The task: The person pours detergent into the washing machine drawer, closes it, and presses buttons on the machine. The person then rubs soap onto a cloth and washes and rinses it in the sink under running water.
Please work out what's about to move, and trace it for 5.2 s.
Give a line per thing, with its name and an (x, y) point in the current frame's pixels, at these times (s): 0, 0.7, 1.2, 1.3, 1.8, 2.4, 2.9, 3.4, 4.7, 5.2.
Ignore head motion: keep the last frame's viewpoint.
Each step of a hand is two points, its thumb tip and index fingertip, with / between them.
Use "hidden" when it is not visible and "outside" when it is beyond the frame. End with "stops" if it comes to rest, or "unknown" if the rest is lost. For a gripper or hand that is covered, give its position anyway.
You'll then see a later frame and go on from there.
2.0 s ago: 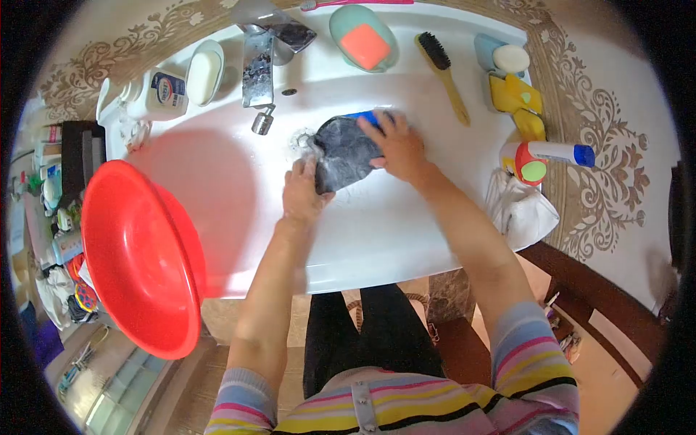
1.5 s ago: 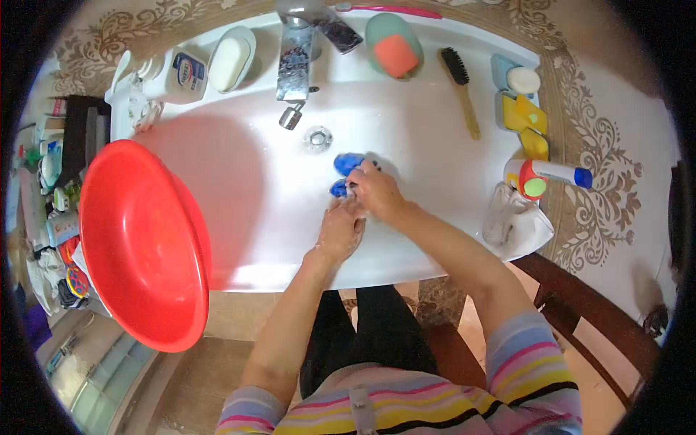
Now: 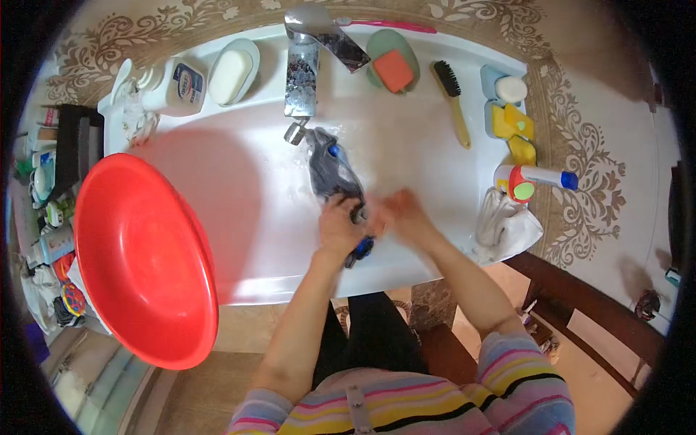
blue and black cloth eye mask: (339, 187) (356, 214) (360, 219) (361, 218) (386, 175) (354, 189) (348, 212) (347, 215) (326, 172) (325, 165)
left hand: (363, 214)/(354, 194) (368, 241)/(371, 228) (364, 241)/(369, 227) (363, 240)/(368, 227) (367, 229)/(367, 216) (356, 226)/(351, 204) (365, 242)/(367, 228) (362, 243)/(364, 231) (297, 136)/(302, 141) (239, 154)/(256, 140)
right hand: (361, 209)/(360, 202) (351, 201)/(351, 194) (359, 193)/(359, 189) (352, 200)/(354, 198) (402, 115)/(396, 131) (359, 150)/(364, 137) (336, 204)/(337, 201) (331, 196)/(333, 194) (355, 136)/(344, 132) (234, 132)/(241, 134)

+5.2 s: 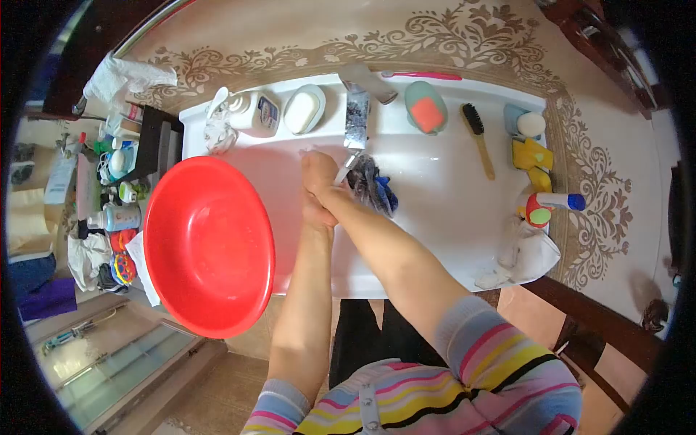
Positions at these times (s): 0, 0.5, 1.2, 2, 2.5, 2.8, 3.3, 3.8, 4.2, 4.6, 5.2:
blue and black cloth eye mask: (372, 187) (359, 192) (327, 202) (335, 186) (346, 198) (348, 195) (348, 192) (345, 211) (331, 196) (335, 194) (344, 201)
left hand: (306, 172)/(320, 163) (353, 156)/(351, 157) (312, 203)/(314, 193) (278, 197)/(286, 187) (331, 190)/(341, 183) (335, 177)/(346, 176) (325, 161)/(333, 172) (319, 193)/(336, 185) (321, 191)/(334, 181) (336, 183)/(345, 178) (329, 207)/(342, 202)
right hand: (301, 156)/(306, 158) (358, 199)/(352, 184) (330, 182)/(328, 186) (377, 162)/(379, 145) (327, 190)/(327, 179) (329, 176)/(330, 176) (347, 175)/(343, 172) (340, 222)/(347, 213) (327, 209)/(328, 197) (320, 210)/(324, 189) (363, 196)/(357, 197)

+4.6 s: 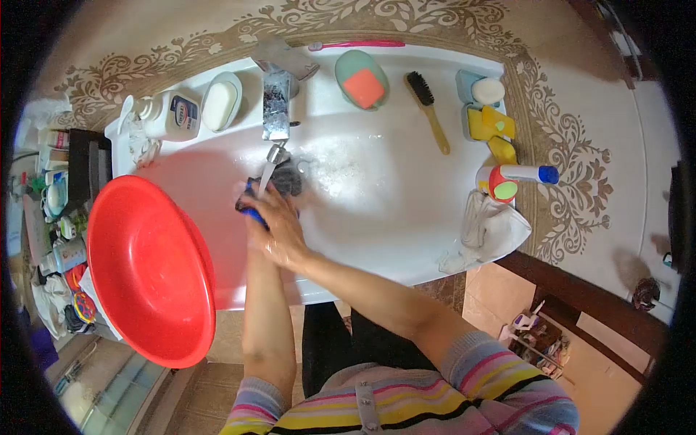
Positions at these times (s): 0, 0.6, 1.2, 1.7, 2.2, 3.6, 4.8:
blue and black cloth eye mask: (269, 191) (281, 197) (270, 191) (282, 196) (276, 194) (276, 200) (283, 192)
left hand: (270, 179)/(280, 171) (265, 207)/(279, 198) (257, 187)/(269, 173) (279, 208)/(268, 178) (249, 199)/(270, 189) (255, 190)/(267, 181) (260, 209)/(270, 202)
right hand: (250, 216)/(251, 191) (301, 189)/(295, 191) (265, 218)/(263, 201) (282, 165)/(279, 159) (265, 228)/(262, 210) (259, 174)/(263, 166) (278, 179)/(278, 176)

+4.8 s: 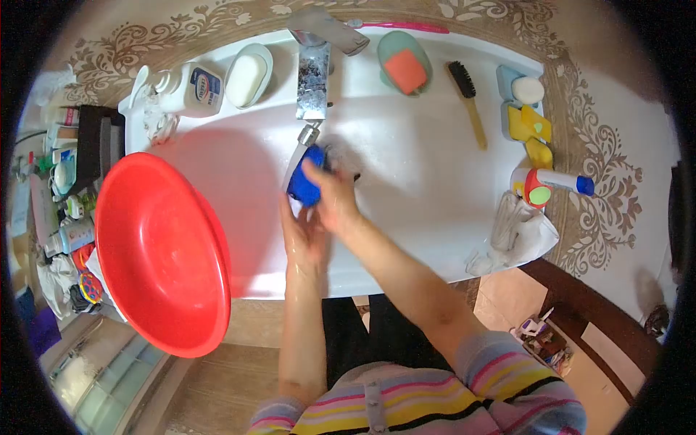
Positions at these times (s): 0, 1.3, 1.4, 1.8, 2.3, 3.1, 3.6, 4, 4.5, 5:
blue and black cloth eye mask: (311, 177) (316, 169) (311, 181) (315, 189) (300, 177) (308, 186) (306, 189) (289, 184) (305, 166) (303, 173)
left hand: (285, 194)/(296, 187) (284, 166)/(296, 156) (286, 161)/(297, 156) (281, 176)/(277, 156) (283, 166)/(300, 155) (280, 163)/(293, 156) (275, 194)/(282, 179) (277, 175)/(286, 160) (257, 164)/(275, 156) (236, 181)/(258, 174)
right hand: (307, 163)/(307, 159) (293, 169)/(290, 159) (320, 149)/(314, 141) (331, 156)/(314, 166) (287, 194)/(293, 189) (304, 142)/(304, 139) (272, 214)/(279, 206) (284, 185)/(282, 173) (359, 126)/(355, 125) (360, 112)/(361, 109)

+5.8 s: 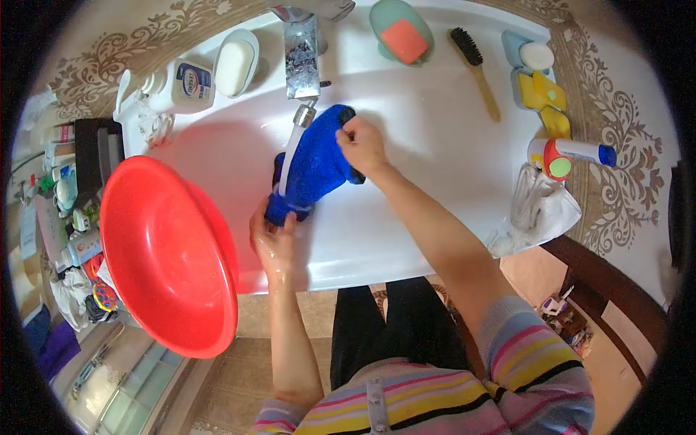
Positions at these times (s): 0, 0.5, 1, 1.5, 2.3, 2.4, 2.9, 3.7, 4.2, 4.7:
blue and black cloth eye mask: (313, 165) (331, 192) (307, 167) (291, 178) (282, 175) (291, 176) (267, 210) (354, 203) (285, 165) (445, 178)
left hand: (284, 215)/(269, 201) (286, 219)/(279, 211) (300, 176)/(280, 172) (268, 146)/(288, 151) (240, 187)/(235, 182) (242, 192)/(239, 188) (229, 217)/(245, 201) (326, 196)/(326, 183) (265, 169)/(255, 159) (454, 171)/(445, 167)
right hand: (337, 134)/(345, 132) (390, 185)/(388, 173) (319, 169)/(313, 139) (284, 206)/(284, 174) (306, 132)/(302, 122) (319, 123)/(317, 116) (261, 159)/(257, 162) (396, 163)/(382, 163) (295, 128)/(282, 130) (463, 145)/(455, 153)

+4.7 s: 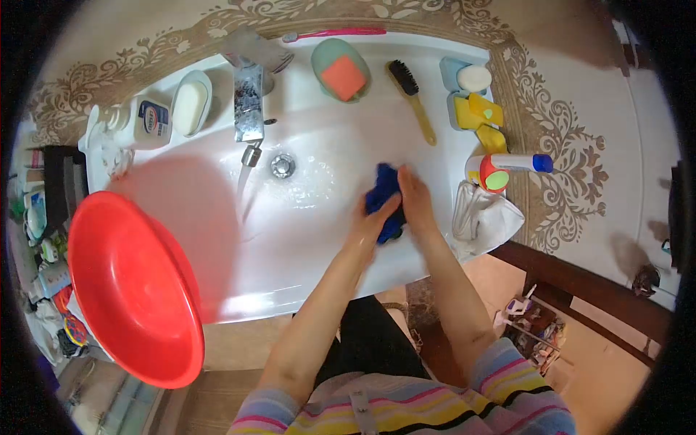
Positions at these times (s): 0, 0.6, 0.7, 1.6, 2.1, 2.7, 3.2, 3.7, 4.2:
blue and black cloth eye mask: (385, 202) (276, 251) (274, 254) (249, 233) (248, 198) (254, 194) (279, 175) (281, 188) (276, 186)
left hand: (391, 196)/(385, 193) (259, 269)/(274, 261) (255, 271)/(268, 262) (231, 239)/(215, 219) (231, 187)/(247, 172) (236, 178)/(251, 167) (223, 189)/(213, 172) (237, 231)/(219, 226) (233, 195)/(233, 191)
right hand: (400, 171)/(394, 179) (284, 188)/(288, 155) (294, 189)/(295, 157) (251, 179)/(230, 187) (246, 236)/(236, 217) (249, 181)/(251, 166) (338, 145)/(337, 128) (360, 171)/(361, 167) (305, 159)/(300, 158)

